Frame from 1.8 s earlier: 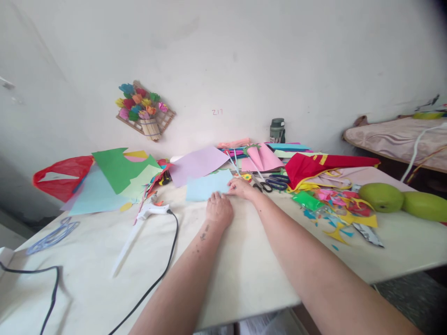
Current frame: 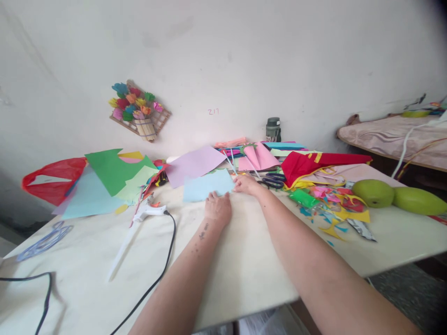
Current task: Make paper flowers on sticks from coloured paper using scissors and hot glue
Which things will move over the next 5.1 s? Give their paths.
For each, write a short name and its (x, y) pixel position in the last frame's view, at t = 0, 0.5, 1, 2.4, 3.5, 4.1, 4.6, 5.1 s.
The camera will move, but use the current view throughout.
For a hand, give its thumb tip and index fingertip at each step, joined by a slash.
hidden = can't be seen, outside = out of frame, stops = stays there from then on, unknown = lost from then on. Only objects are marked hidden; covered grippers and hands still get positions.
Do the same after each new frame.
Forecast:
left hand: (229, 199)/(227, 195) (231, 199)/(229, 193) (237, 200)/(229, 194) (238, 201)/(229, 193) (237, 202)/(217, 195) (238, 202)/(218, 195) (238, 203)/(223, 194) (230, 199)/(220, 190)
right hand: (233, 191)/(236, 190) (235, 191)/(238, 190) (236, 191)/(241, 189) (227, 186)/(224, 186) (224, 194)/(223, 187) (232, 192)/(228, 189) (235, 190)/(230, 190) (236, 184)/(238, 182)

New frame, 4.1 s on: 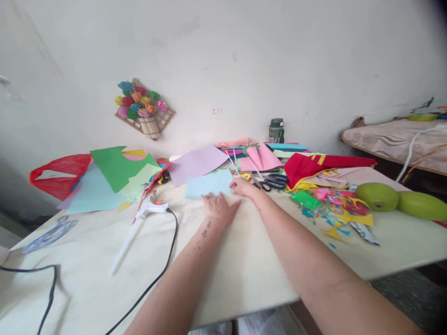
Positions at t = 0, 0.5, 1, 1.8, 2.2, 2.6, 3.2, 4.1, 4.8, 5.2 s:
light blue paper sheet with a cut edge: (209, 184) (209, 184) (211, 184) (212, 184) (211, 185) (217, 183) stops
left hand: (240, 202)/(220, 194) (240, 202)/(225, 194) (232, 198)/(222, 190) (218, 197)/(217, 189) (214, 195)/(213, 189) (208, 197)/(207, 193) (204, 194)/(204, 198) (201, 198)/(200, 198) stops
right hand: (234, 192)/(230, 188) (237, 190)/(231, 189) (238, 183)/(240, 182) (237, 191)/(239, 190) (237, 192)/(236, 192) (243, 187)/(242, 189) (215, 196)/(215, 195) (209, 196)/(212, 196) stops

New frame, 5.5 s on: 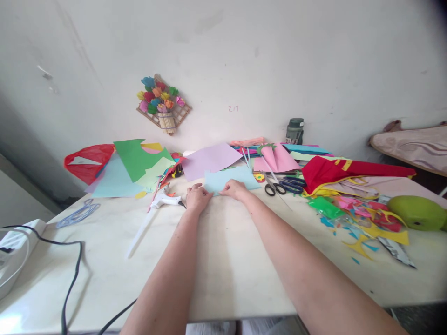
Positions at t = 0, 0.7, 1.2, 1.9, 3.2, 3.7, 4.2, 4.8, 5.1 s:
left hand: (212, 194)/(208, 197) (208, 193)/(206, 189) (223, 203)/(222, 199) (229, 199)/(224, 197) (224, 194)/(222, 185) (233, 199)/(228, 188) (236, 199)/(227, 190) (221, 190)/(217, 186) (212, 191)/(205, 187)
right hand: (218, 193)/(224, 194) (218, 193)/(224, 194) (218, 193)/(224, 195) (227, 190)/(225, 180) (221, 192)/(221, 182) (227, 190)/(227, 181) (240, 186)/(241, 178) (253, 183)/(249, 177) (249, 187)/(244, 179)

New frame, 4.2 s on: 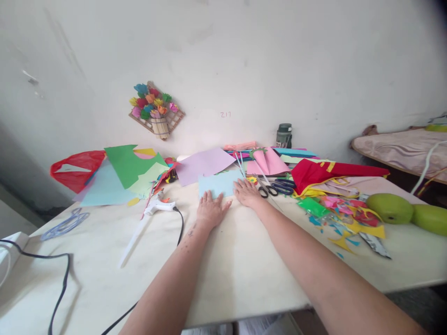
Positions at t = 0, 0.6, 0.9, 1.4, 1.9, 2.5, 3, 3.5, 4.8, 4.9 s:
light blue paper sheet with a cut edge: (222, 184) (222, 185) (222, 184) (221, 185) (216, 181) (215, 184) stops
left hand: (230, 203)/(222, 194) (215, 194)/(211, 190) (207, 195)/(200, 192) (204, 195)/(197, 189) (196, 191)/(193, 183) (218, 194)/(220, 196) stops
right hand: (234, 190)/(234, 181) (246, 186)/(242, 180) (242, 190)/(238, 183) (244, 191)/(236, 182) (235, 192)/(230, 188) (232, 191)/(232, 195) (231, 190)/(231, 194) (229, 189)/(228, 191) (228, 194)/(229, 195) (228, 194)/(229, 194)

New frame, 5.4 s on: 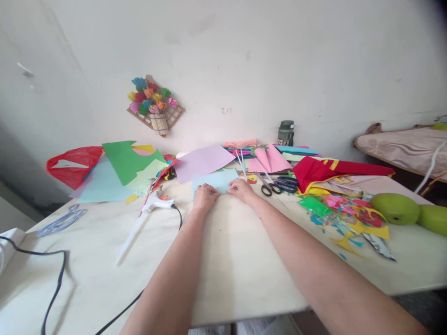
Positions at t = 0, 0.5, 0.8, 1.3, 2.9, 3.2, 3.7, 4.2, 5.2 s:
left hand: (218, 193)/(217, 194) (218, 192)/(215, 195) (218, 192)/(214, 194) (218, 191)/(213, 194) (236, 200)/(227, 191) (236, 199)/(227, 193) (237, 199)/(228, 192) (238, 198)/(232, 193) (239, 199)/(233, 192)
right hand: (228, 192)/(229, 193) (227, 191)/(230, 193) (227, 191)/(231, 193) (224, 191)/(230, 193) (231, 190)/(235, 191) (233, 190)/(238, 191) (235, 189)/(241, 190) (239, 188)/(244, 190) (240, 188)/(246, 190)

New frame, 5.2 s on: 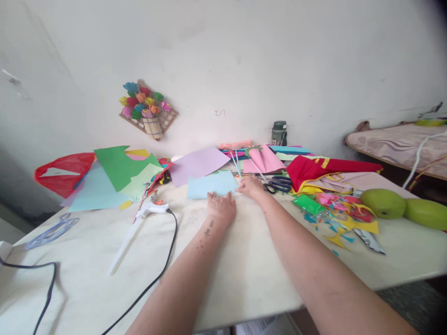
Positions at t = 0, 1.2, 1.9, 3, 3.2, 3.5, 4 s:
right hand: (235, 190)/(242, 191) (239, 188)/(238, 177) (231, 187)/(226, 182) (229, 200)/(223, 192) (228, 197)/(226, 188) (228, 191)/(229, 184) (223, 195)/(218, 191)

